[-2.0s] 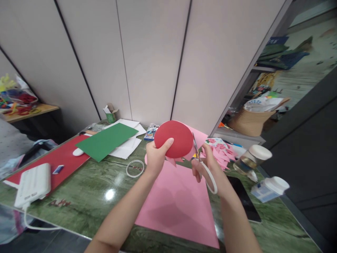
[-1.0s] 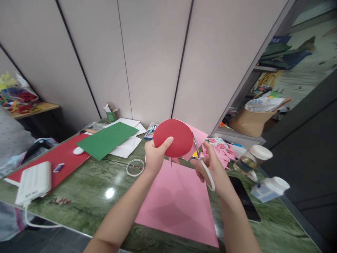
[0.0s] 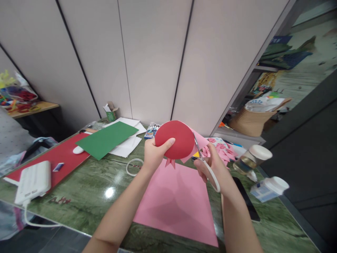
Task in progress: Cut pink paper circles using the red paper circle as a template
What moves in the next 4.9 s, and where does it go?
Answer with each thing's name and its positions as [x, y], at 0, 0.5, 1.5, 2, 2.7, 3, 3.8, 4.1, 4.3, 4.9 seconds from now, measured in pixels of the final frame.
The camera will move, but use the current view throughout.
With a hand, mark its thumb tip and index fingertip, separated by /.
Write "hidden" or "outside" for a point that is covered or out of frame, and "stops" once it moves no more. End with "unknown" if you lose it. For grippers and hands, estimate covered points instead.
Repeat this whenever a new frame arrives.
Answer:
large red paper circle: [175, 139] [174, 139] [175, 142] [174, 142] [175, 145] [173, 145] [174, 148] [173, 149] stops
pink paper offcut: [201, 140] [200, 141] [199, 147] [196, 149] [196, 153] [192, 157] [188, 164] [185, 168] [184, 169] [184, 172]
left hand: [173, 140]/[171, 144] [172, 140]/[170, 142] [173, 142]/[170, 143] [172, 142]/[170, 142] [174, 144]/[172, 146] [172, 145]/[168, 148] [172, 147]/[170, 149] [172, 148]/[170, 150] [173, 148]/[170, 150] [173, 150]/[171, 152]
right hand: [193, 159]/[197, 142] [193, 161]/[198, 144] [192, 162]/[202, 140] [192, 163]/[201, 140] [193, 164]/[202, 140] [192, 165]/[201, 141] stops

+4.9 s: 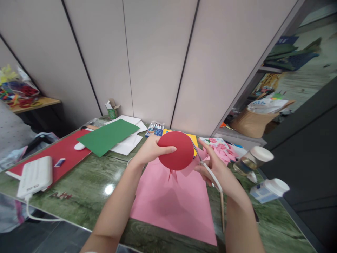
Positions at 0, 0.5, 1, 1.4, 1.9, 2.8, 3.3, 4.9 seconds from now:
large red paper circle: [176, 150] [169, 136] [168, 133] [167, 133] [168, 133] [169, 134] [169, 134] [177, 145]
white-handled scissors: [206, 167] [210, 166] [172, 165] [193, 158] [227, 155] [193, 160] [189, 159] [234, 152]
pink paper offcut: [186, 171] [176, 184] [177, 185] [183, 176] [189, 156] [185, 161] [181, 161] [216, 152]
left hand: [176, 149]/[173, 151] [168, 137]/[167, 136] [166, 134]/[164, 134] [165, 133]/[163, 133] [166, 134]/[164, 133] [167, 134]/[166, 135] [168, 135]/[166, 134] [176, 146]/[173, 150]
right hand: [193, 166]/[200, 142] [197, 160]/[202, 142] [171, 168]/[172, 169] [189, 158]/[188, 160] [220, 152]/[222, 151] [191, 160]/[192, 157] [187, 160]/[188, 157] [225, 144]/[228, 145]

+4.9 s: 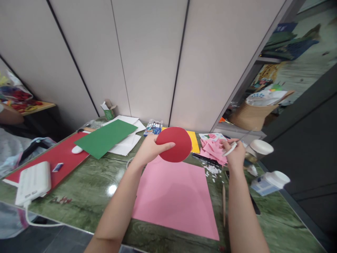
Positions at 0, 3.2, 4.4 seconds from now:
white-handled scissors: [233, 147] [248, 238] outside
right hand: [224, 140]/[227, 140] [249, 233]/[247, 234] [194, 217]/[197, 200]

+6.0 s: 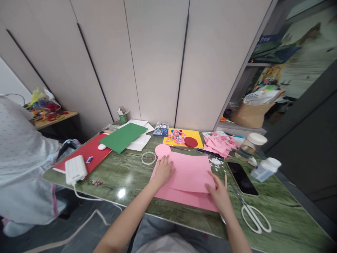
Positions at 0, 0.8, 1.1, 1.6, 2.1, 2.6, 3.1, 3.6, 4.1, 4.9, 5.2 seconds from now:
pink paper sheet: [189, 172] [210, 139] [201, 118] [193, 119] [198, 134] [192, 139] [192, 144] stops
left hand: [174, 170]/[173, 164] [177, 137]/[176, 130] [172, 120]/[161, 108] [186, 127]/[187, 121] [187, 130]/[178, 117] [185, 128]/[183, 119] [186, 130]/[186, 124] [186, 131]/[187, 125] stops
right hand: [208, 183]/[208, 172] [248, 158]/[255, 147] [235, 130]/[250, 119] [192, 139]/[187, 127] [209, 126]/[214, 118] [198, 132]/[200, 127] [209, 128]/[208, 124] stops

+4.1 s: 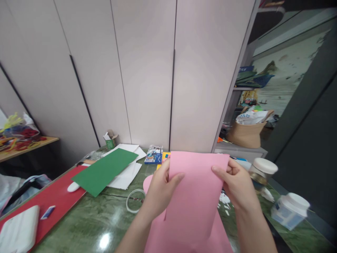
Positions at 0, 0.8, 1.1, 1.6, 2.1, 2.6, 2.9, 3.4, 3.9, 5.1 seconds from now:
left hand: [183, 172]/[184, 162] [183, 173]/[184, 164] [183, 172]/[184, 164] [181, 172]/[182, 163] [182, 172]/[182, 164] [181, 173]/[182, 164] [181, 173]/[181, 163] [179, 171]/[179, 162] [179, 169]/[180, 159] [178, 170]/[180, 157]

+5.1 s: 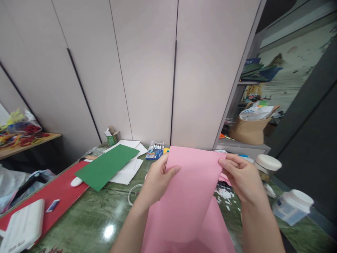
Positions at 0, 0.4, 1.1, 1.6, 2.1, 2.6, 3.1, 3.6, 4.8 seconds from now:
pink paper sheet: [190, 193] [189, 194] [189, 195] [188, 194] [188, 195] [183, 192] [183, 191] [184, 191] [187, 186]
right hand: [219, 160]/[220, 158] [219, 160]/[220, 157] [220, 159]/[218, 155] [221, 160]/[222, 158] [222, 156]/[221, 159] [216, 154]/[214, 156] [215, 154]/[214, 159] [219, 154]/[217, 158] [214, 159]/[215, 163]

